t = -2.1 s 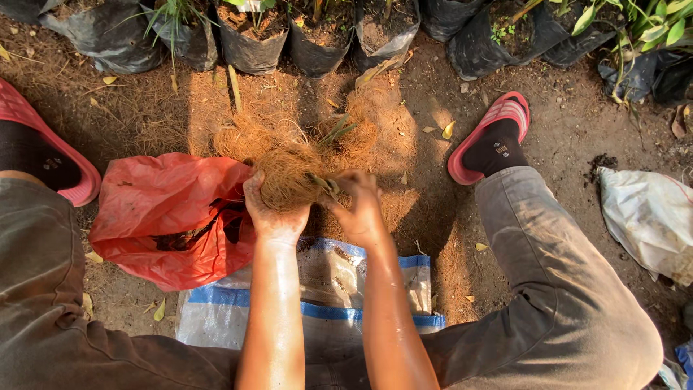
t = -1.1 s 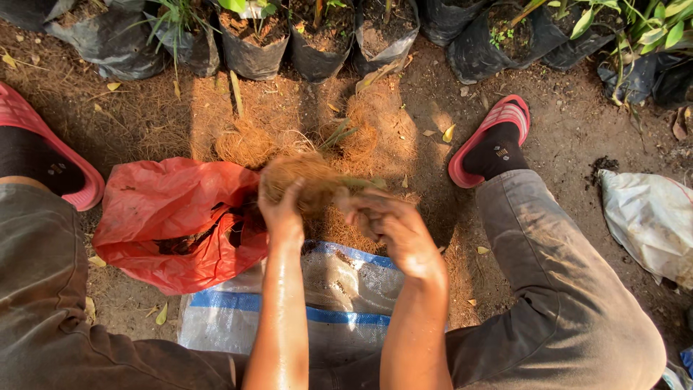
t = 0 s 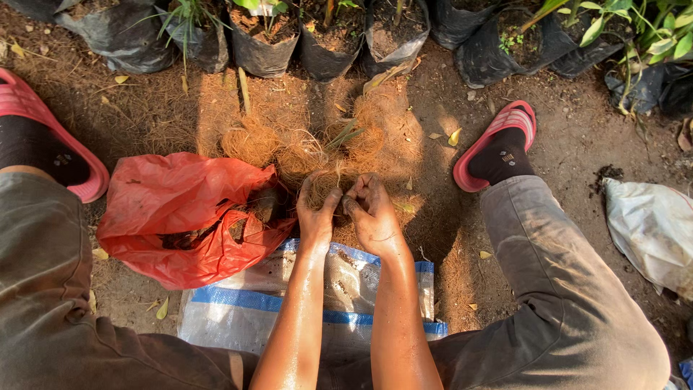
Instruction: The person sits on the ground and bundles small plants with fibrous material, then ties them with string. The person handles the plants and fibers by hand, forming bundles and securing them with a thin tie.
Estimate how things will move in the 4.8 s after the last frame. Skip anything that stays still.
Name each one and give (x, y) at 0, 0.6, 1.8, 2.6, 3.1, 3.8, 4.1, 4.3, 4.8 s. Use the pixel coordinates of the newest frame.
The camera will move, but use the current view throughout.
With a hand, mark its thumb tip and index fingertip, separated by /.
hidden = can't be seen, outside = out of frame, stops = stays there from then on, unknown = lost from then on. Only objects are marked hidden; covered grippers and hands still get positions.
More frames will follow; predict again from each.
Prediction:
fiber-wrapped plant ball: (323, 188) (307, 184) (305, 199) (269, 182) (229, 181) (275, 167) (282, 172) (292, 173) (282, 180)
thin pale string: (339, 179) (321, 202) (354, 193) (308, 201) (300, 200) (280, 173) (304, 177) (304, 172) (298, 198)
left hand: (339, 190)/(324, 172) (312, 179)/(295, 166) (321, 205)/(311, 181) (266, 173)/(240, 169) (213, 183)/(195, 180) (264, 176)/(232, 166) (285, 171)/(257, 163) (290, 171)/(266, 161) (270, 182)/(250, 182)
right hand: (348, 206)/(355, 189) (332, 234)/(333, 253) (385, 199)/(381, 208) (351, 241)/(357, 254) (376, 224)/(384, 244) (384, 188)/(363, 164) (327, 203)/(323, 213) (347, 192)/(340, 185) (326, 231)/(335, 245)

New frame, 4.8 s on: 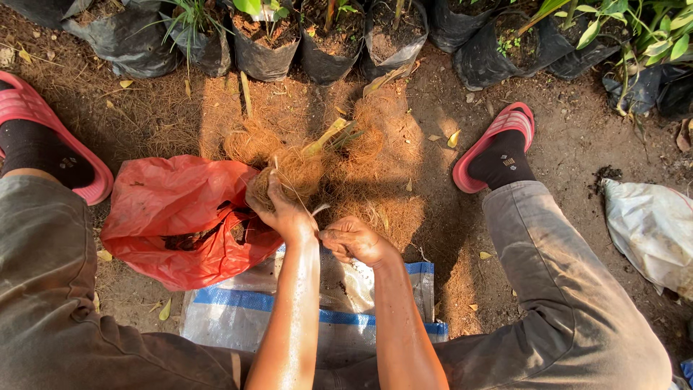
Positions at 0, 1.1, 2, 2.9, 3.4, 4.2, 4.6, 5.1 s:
fiber-wrapped plant ball: (284, 182) (350, 218) (325, 243) (253, 223) (271, 219) (304, 188) (298, 180) (311, 177)
thin pale string: (299, 199) (346, 193) (360, 214) (328, 207) (348, 202) (372, 181) (326, 206) (319, 211)
left hand: (271, 184)/(252, 184) (328, 189)/(342, 188) (305, 240)/(334, 208) (242, 204)/(270, 185) (248, 219)/(271, 189) (308, 201)/(284, 169) (312, 186)/(280, 170) (311, 184)/(294, 169)
right hand: (327, 232)/(336, 246) (363, 211)/(354, 198) (382, 197)/(379, 196) (371, 204)/(367, 210) (395, 191)/(394, 193) (437, 182)/(432, 195) (365, 223)/(359, 229) (322, 242)/(332, 259)

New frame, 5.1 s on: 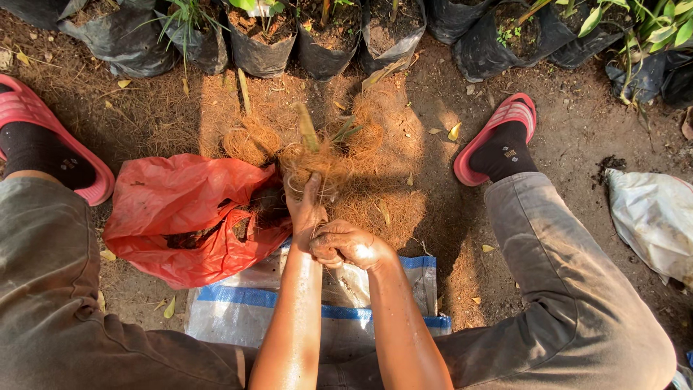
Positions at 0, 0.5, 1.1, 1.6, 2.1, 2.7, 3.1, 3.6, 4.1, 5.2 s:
fiber-wrapped plant ball: (312, 173) (317, 179) (323, 188) (339, 201) (336, 217) (324, 184) (337, 187) (345, 184) (345, 185) (340, 188)
thin pale string: (319, 208) (323, 200) (328, 208) (341, 216) (369, 209) (346, 195) (336, 204) (352, 203) (348, 201) (347, 189)
left hand: (312, 181)/(295, 166) (313, 177)/(319, 163) (300, 174)/(319, 166) (319, 179)/(332, 175) (338, 210)/(340, 190) (330, 179)/(310, 166) (317, 178)/(328, 172) (340, 182)/(326, 169) (330, 182)/(321, 172) (352, 191)/(338, 190)
right hand: (323, 239)/(334, 255) (321, 241)/(340, 254) (328, 241)/(343, 248) (344, 231)/(339, 219) (383, 191)/(383, 201) (367, 208)/(360, 217) (339, 221)/(344, 231) (360, 209)/(366, 224) (347, 216)/(354, 230) (361, 208)/(362, 222)

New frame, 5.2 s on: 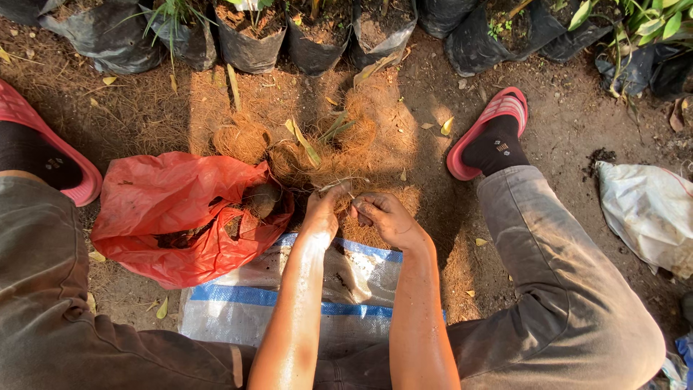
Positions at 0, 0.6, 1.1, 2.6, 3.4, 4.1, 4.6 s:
fiber-wrapped plant ball: (334, 184) (315, 180) (311, 181) (307, 172) (311, 181) stops
thin pale string: (341, 185) (331, 179) (327, 178) (319, 174) (326, 183) stops
left hand: (346, 187)/(332, 186) (325, 174)/(314, 173) (322, 171)/(311, 173) (324, 173)/(312, 160) (322, 174)/(315, 171) (322, 169)/(295, 172) (324, 174)/(295, 169)
right hand: (355, 204)/(356, 218) (386, 187)/(393, 171) (350, 194)/(352, 180) (337, 191)/(339, 180) (345, 202)/(342, 188) (347, 199)/(341, 186) (342, 198)/(342, 189)

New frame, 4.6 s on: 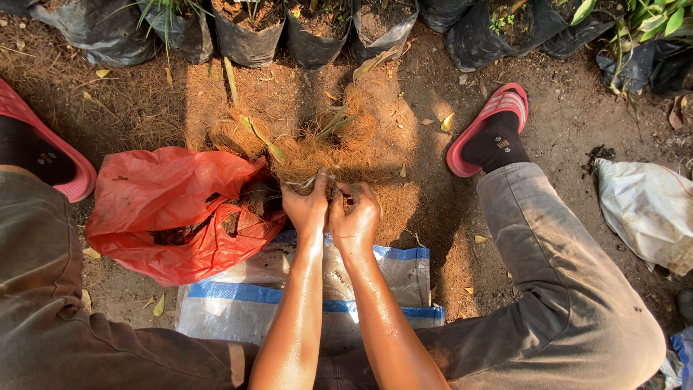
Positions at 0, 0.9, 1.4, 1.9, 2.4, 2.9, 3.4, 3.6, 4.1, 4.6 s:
fiber-wrapped plant ball: (305, 173) (311, 178) (310, 178) (313, 179) (315, 179) (319, 177) (317, 178) (317, 181) (322, 186) (321, 189)
left hand: (323, 170)/(293, 164) (331, 176)/(302, 164) (329, 176)/(301, 166) (333, 180)/(310, 171) (341, 185)/(307, 173) (340, 182)/(319, 170) (336, 184)/(318, 174) (334, 184)/(320, 173) (329, 179)/(319, 171) (323, 178)/(313, 182)
right hand: (341, 194)/(341, 185) (346, 191)/(345, 187) (345, 197)/(344, 193) (343, 194)/(337, 189) (347, 197)/(349, 194) (350, 200)/(342, 191) (352, 200)/(351, 188) (343, 201)/(340, 199) (363, 187)/(359, 186) (350, 197)/(345, 188)

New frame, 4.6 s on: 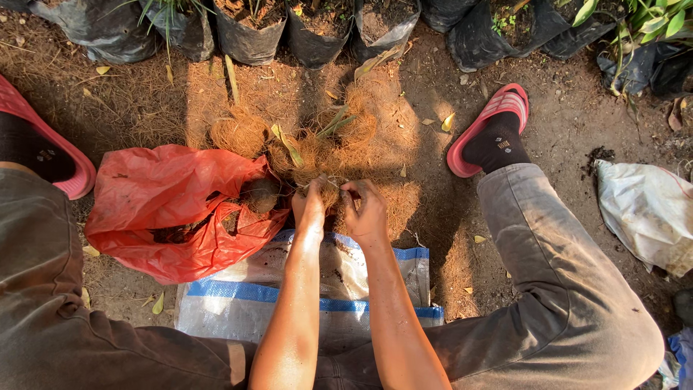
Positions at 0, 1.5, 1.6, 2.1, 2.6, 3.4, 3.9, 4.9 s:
fiber-wrapped plant ball: (321, 188) (316, 183) (312, 183) (315, 180) (320, 187) (320, 186) (320, 197) (289, 117)
thin pale string: (331, 182) (326, 188) (325, 186) (322, 188) (325, 192) (319, 192) (320, 205) hidden
left hand: (323, 177)/(313, 181) (327, 180)/(306, 172) (325, 182)/(311, 173) (330, 182)/(312, 176) (331, 186)/(319, 182) (300, 168)/(319, 169) (307, 179)/(321, 180) (280, 183)/(282, 176)
right hand: (350, 196)/(345, 188) (342, 200)/(344, 197) (342, 198)/(338, 191) (340, 200)/(338, 201) (352, 204)/(348, 203) (297, 219)/(336, 162) (298, 216)/(325, 174) (277, 134)/(303, 105)

